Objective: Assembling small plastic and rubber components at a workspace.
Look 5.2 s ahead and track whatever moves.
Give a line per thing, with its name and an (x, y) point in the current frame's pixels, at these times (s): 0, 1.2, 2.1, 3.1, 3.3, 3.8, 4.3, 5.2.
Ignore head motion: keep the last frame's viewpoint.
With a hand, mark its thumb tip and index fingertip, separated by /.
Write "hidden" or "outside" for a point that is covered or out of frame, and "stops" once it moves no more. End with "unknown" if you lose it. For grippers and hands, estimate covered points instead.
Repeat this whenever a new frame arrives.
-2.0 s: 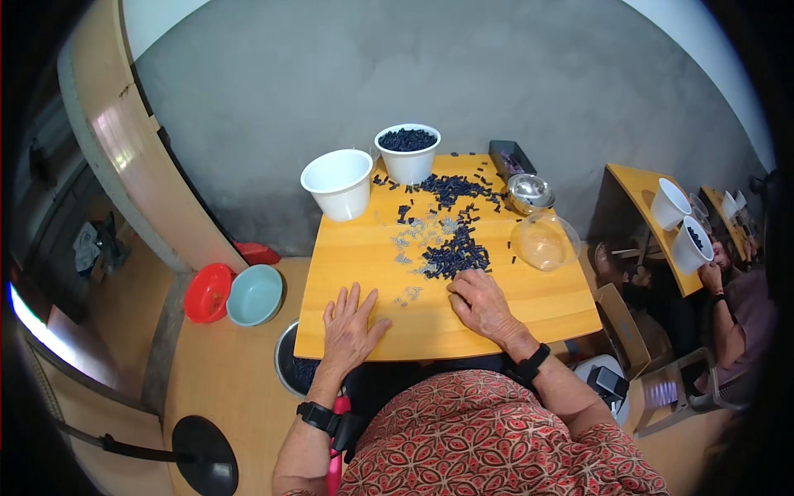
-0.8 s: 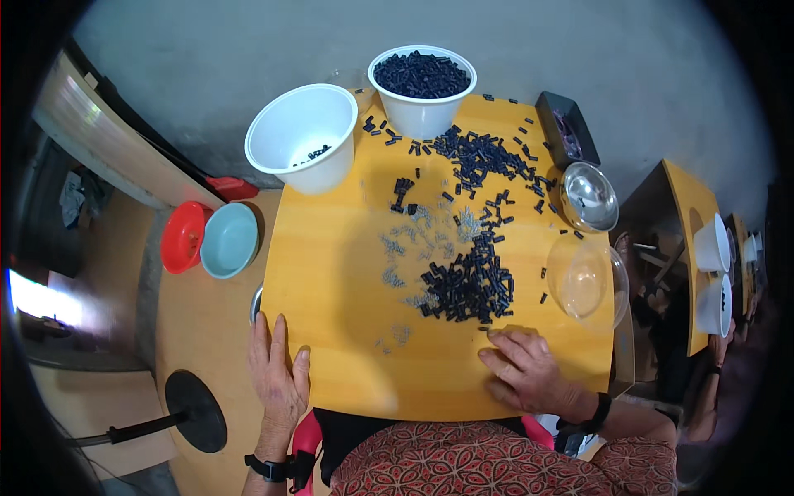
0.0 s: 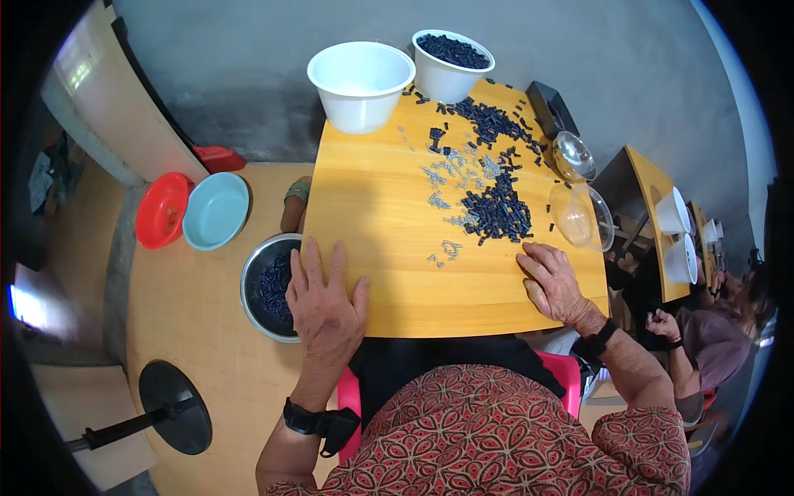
left hand: (357, 284)/(336, 246) (358, 291)/(335, 254) (362, 270)/(338, 239) (363, 286)/(340, 249) (363, 283)/(338, 246) (370, 267)/(343, 238) (367, 274)/(343, 240) (367, 267)/(341, 237)
right hand: (529, 283)/(522, 258) (528, 312)/(516, 278) (529, 284)/(515, 259) (539, 298)/(523, 271) (542, 289)/(522, 265) (539, 277)/(522, 255) (540, 284)/(521, 261) (539, 276)/(522, 255)

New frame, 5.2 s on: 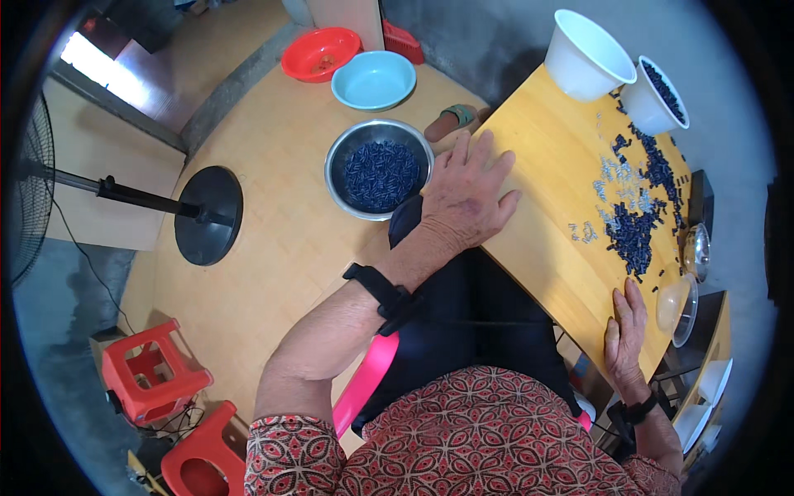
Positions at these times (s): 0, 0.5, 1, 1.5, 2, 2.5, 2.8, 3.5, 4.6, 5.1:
left hand: (511, 196)/(508, 154) (515, 192)/(509, 152) (513, 192)/(508, 153) (513, 190)/(508, 150) (513, 193)/(508, 152) (502, 190)/(497, 148) (493, 188)/(492, 147) (487, 184)/(487, 144) (489, 176)/(487, 138) (489, 178)/(487, 140)

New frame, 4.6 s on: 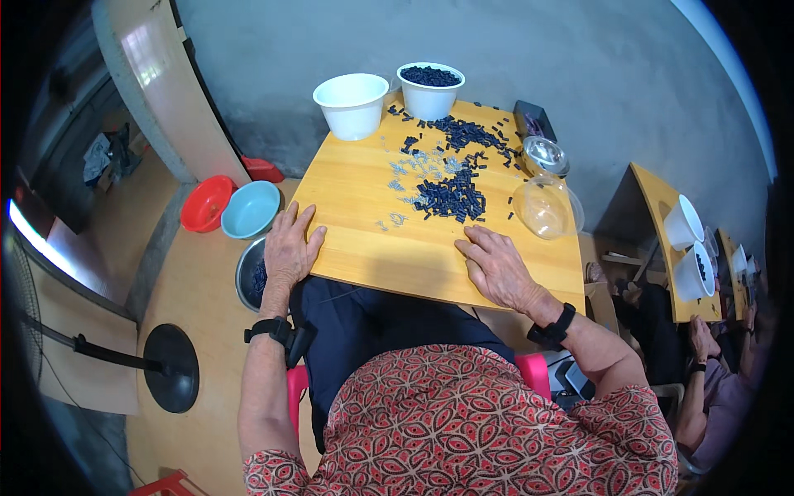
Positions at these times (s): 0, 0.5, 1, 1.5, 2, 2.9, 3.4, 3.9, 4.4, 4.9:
right hand: (475, 266)/(463, 242) (474, 267)/(463, 244) (473, 266)/(463, 243) (473, 265)/(463, 243) (473, 268)/(463, 245) (475, 263)/(463, 240) (474, 209)/(471, 202) (459, 199)/(458, 190) (452, 195)/(452, 189) (433, 255)/(428, 244)

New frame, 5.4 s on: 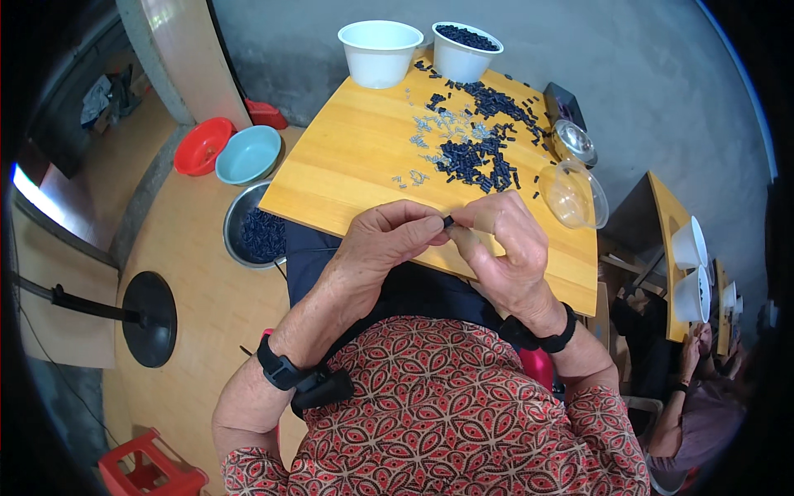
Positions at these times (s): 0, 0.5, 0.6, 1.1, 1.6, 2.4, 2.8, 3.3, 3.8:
small dark plastic clip piece: (448, 222) (451, 236) (453, 233) (461, 229) (461, 226) (458, 228) (460, 227) (437, 260) (430, 253)
left hand: (435, 219)/(443, 219) (440, 225)/(453, 231) (441, 223)/(454, 228) (440, 223)/(458, 223) (441, 222)/(457, 221) (441, 228)/(453, 224) (444, 224)/(455, 225) (430, 254)/(437, 252) (417, 249)/(427, 244)
right hand: (456, 235)/(462, 221) (451, 248)/(459, 230) (454, 248)/(460, 228) (463, 238)/(466, 225) (463, 238)/(465, 222) (456, 237)/(467, 221) (460, 237)/(469, 220) (437, 262)/(439, 250) (428, 262)/(433, 242)

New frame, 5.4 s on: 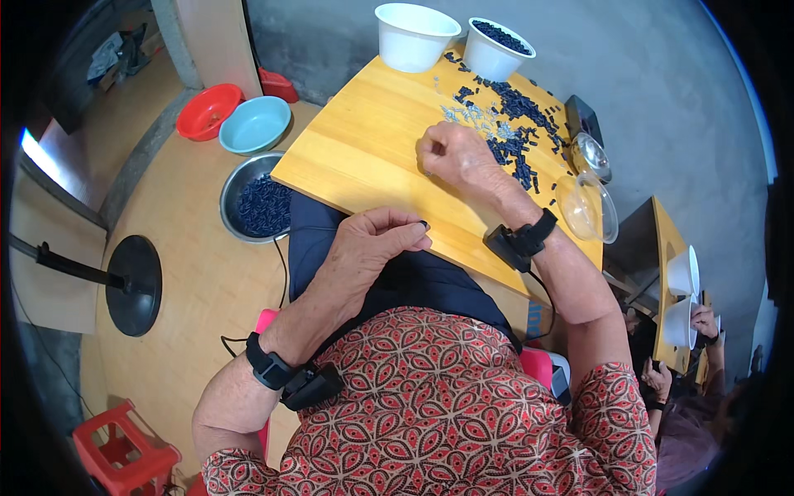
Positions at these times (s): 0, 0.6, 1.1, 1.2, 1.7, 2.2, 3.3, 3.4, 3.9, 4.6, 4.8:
right hand: (429, 155)/(429, 155) (455, 219)/(455, 213) (453, 223)/(455, 218) (450, 223)/(452, 217) (451, 230)/(450, 221) (441, 224)/(443, 212) (443, 240)/(444, 224) (437, 235)/(440, 213) (433, 231)/(441, 214) (433, 231)/(442, 216) (440, 234)/(449, 219)

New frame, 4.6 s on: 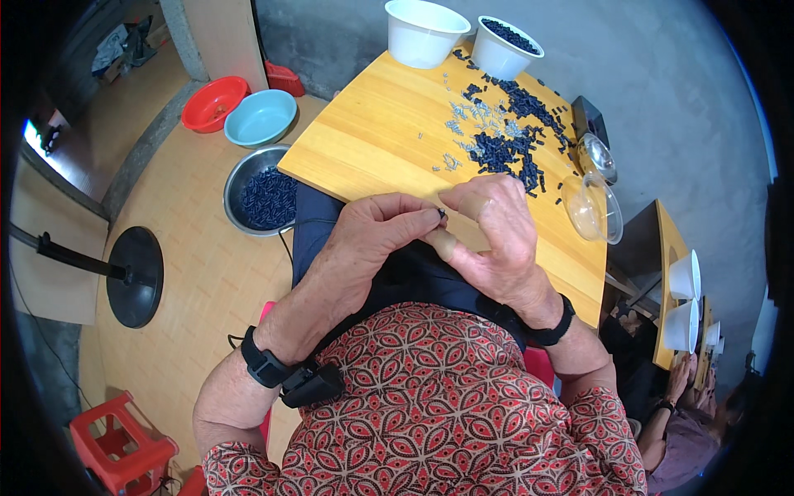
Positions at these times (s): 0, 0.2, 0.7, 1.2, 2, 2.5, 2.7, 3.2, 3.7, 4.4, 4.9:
small dark plastic clip piece: (442, 215) (442, 215) (442, 217) (438, 207) (433, 217) (431, 223) (430, 226) (436, 238) (435, 226) (445, 212) (453, 207)
small dark plastic clip piece: hidden hidden hidden hidden hidden hidden hidden hidden (545, 188) (506, 208) (461, 224)
left hand: (433, 215)/(442, 211) (435, 218)/(442, 212) (436, 221)/(439, 216) (426, 207)/(432, 206) (419, 210)/(426, 209) (419, 214)/(426, 213) (422, 218)/(429, 213) (429, 229)/(435, 227) (432, 229)/(434, 225) (440, 213)/(443, 208) (451, 218)/(449, 205)
right hand: (443, 226)/(453, 210) (450, 229)/(460, 213) (453, 227)/(459, 219) (440, 226)/(452, 205) (430, 232)/(443, 223) (430, 234)/(443, 225) (431, 238)/(445, 226) (439, 249)/(446, 233) (552, 198)/(552, 194) (519, 217)/(519, 211) (474, 234)/(474, 226)

